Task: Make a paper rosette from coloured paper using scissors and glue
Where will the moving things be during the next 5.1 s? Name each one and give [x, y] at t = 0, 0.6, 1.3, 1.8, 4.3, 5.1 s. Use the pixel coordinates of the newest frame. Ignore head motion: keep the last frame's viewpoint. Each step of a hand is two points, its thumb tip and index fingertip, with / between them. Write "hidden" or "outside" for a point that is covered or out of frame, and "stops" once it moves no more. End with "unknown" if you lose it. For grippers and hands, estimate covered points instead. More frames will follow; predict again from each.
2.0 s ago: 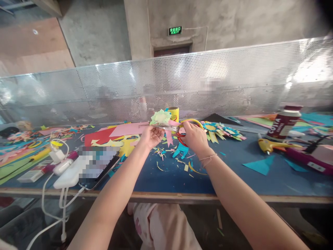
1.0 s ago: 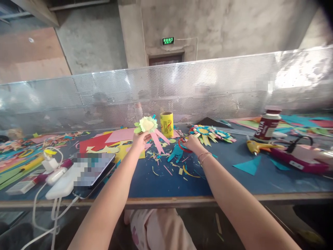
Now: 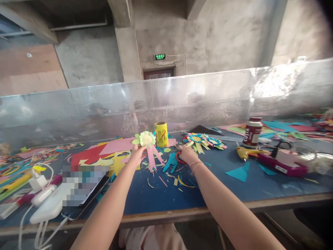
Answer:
pale green paper rosette with pink tails: [148, 142] [154, 144] [152, 143] [154, 147] [159, 161] [164, 161]
yellow glue gun: [246, 153] [246, 153] [246, 153] [246, 153] hidden [195, 146]
right hand: [183, 152]/[182, 149] [158, 149]/[160, 151] stops

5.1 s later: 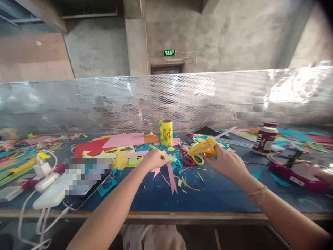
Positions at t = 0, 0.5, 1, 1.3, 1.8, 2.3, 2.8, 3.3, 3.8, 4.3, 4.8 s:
pale green paper rosette with pink tails: [168, 160] [171, 159] [175, 160] [176, 161] [176, 158] [174, 158] [174, 158] [174, 157] [175, 164] stops
yellow glue gun: [204, 147] [195, 152] [195, 155] [194, 155] [194, 154] [194, 153] [194, 153] [197, 150] [202, 149] [203, 148] [208, 146]
left hand: [163, 162]/[165, 165] [169, 163]/[169, 165] [173, 163]/[174, 166] [174, 164]/[175, 166] [173, 162]/[174, 164] [172, 159]/[172, 162] [172, 159]/[173, 162] [173, 162]/[173, 164] [172, 165]/[176, 169] [172, 168]/[176, 172] [174, 168]/[174, 171]
right hand: [204, 155]/[212, 152] [196, 158]/[203, 152] [196, 160]/[201, 156] [197, 161]/[200, 156] [198, 161]/[202, 158] [198, 159]/[202, 158] [200, 159]/[202, 157] [200, 157]/[205, 154] [203, 156]/[209, 152] [202, 156]/[209, 152] [205, 155]/[215, 150]

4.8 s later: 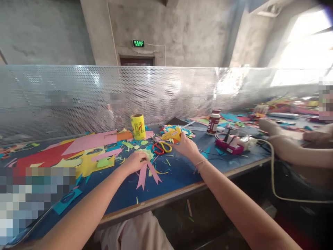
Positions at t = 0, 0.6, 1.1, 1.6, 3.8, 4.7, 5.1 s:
pale green paper rosette with pink tails: [146, 157] [147, 158] [147, 157] [132, 158] stops
scissors with red and yellow handles: [160, 146] [160, 146] [160, 146] [160, 146] [155, 144] [132, 141] [128, 143]
yellow glue gun: [172, 135] [203, 136] [204, 135] [197, 134] stops
pink paper strip: [107, 155] [107, 155] [107, 155] [107, 155] [106, 135] [99, 131] [98, 130]
left hand: [147, 160]/[147, 163] [148, 159]/[146, 165] [149, 160]/[148, 165] [140, 150]/[141, 153] [109, 136]/[108, 137] [109, 136]/[105, 135] [107, 132]/[105, 137]
right hand: [173, 143]/[181, 137] [210, 138]/[211, 138] [213, 131]/[211, 133] [169, 139]/[168, 140] [154, 142]/[158, 139] [132, 143]/[134, 140] [128, 151]/[132, 142]

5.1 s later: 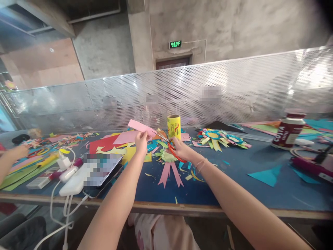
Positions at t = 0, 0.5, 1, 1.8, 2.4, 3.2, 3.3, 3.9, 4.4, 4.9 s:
pink paper strip: [142, 128] [147, 128] [149, 128] [149, 126] [150, 126] [153, 126] [153, 126] [156, 128] [156, 130] [159, 130]
left hand: [148, 130]/[146, 134] [152, 130]/[151, 132] [154, 131]/[152, 131] [151, 129]/[152, 131] [151, 129]/[151, 131] [155, 130]/[154, 132] [155, 130]/[154, 132] [158, 132]/[158, 134] [154, 129]/[153, 132] [158, 131]/[158, 133]
right hand: [165, 150]/[168, 143] [164, 150]/[167, 144] [164, 148]/[167, 143] [165, 146]/[167, 146] [164, 147]/[168, 146] [163, 146]/[167, 145] [163, 145]/[167, 145] [163, 144]/[167, 145] [162, 146]/[167, 145] [163, 143]/[168, 147]

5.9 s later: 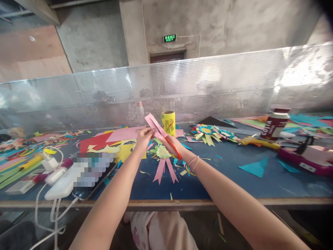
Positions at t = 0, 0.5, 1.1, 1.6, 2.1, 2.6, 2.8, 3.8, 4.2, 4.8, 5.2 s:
scissors with red and yellow handles: [165, 140] [165, 140] [163, 140] [163, 140] [164, 140] [164, 139] [165, 138] [165, 138] [171, 138] stops
pink paper strip: [156, 127] [155, 127] [152, 129] [155, 131] [155, 131] [156, 132] [157, 132] [158, 133] [154, 137] [152, 136] [155, 136]
narrow pink paper strip: hidden hidden hidden hidden hidden hidden hidden [164, 130] [154, 136] [161, 159] [161, 159]
left hand: [156, 129]/[155, 131] [154, 128]/[153, 130] [149, 126]/[148, 129] [153, 128]/[152, 129] [154, 128]/[153, 130] [156, 129]/[155, 130] [158, 131]/[158, 130] [161, 133]/[160, 134] [152, 131]/[151, 133] [150, 132]/[148, 131] [152, 130]/[150, 131]
right hand: [158, 138]/[162, 143] [157, 139]/[159, 142] [156, 143]/[158, 140] [157, 141]/[157, 136] [157, 140]/[158, 134] [157, 140]/[157, 133] [158, 139]/[156, 133] [158, 138]/[159, 138] [164, 137]/[168, 139] [165, 140]/[170, 136] [162, 139]/[167, 137]

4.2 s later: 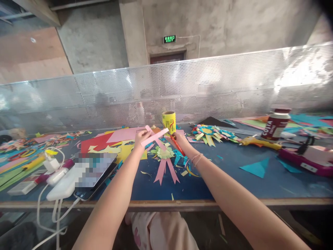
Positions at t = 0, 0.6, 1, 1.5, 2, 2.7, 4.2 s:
scissors with red and yellow handles: [172, 138] [174, 137] [172, 136] [173, 134] [169, 137] [164, 140] [164, 140]
pink paper strip: [155, 138] [153, 137] [156, 136] [158, 132] [143, 126] [143, 127] [141, 126]
narrow pink paper strip: [156, 137] [162, 160] stops
left hand: [153, 131]/[152, 134] [151, 133]/[148, 132] [153, 131]/[151, 131] [163, 136]/[160, 136] [149, 129]/[147, 131] stops
right hand: [165, 138]/[169, 139] [165, 141]/[170, 137] [163, 140]/[168, 138] [163, 140]/[169, 135] [162, 140]/[168, 140] [158, 142]/[164, 145] [157, 141]/[165, 146]

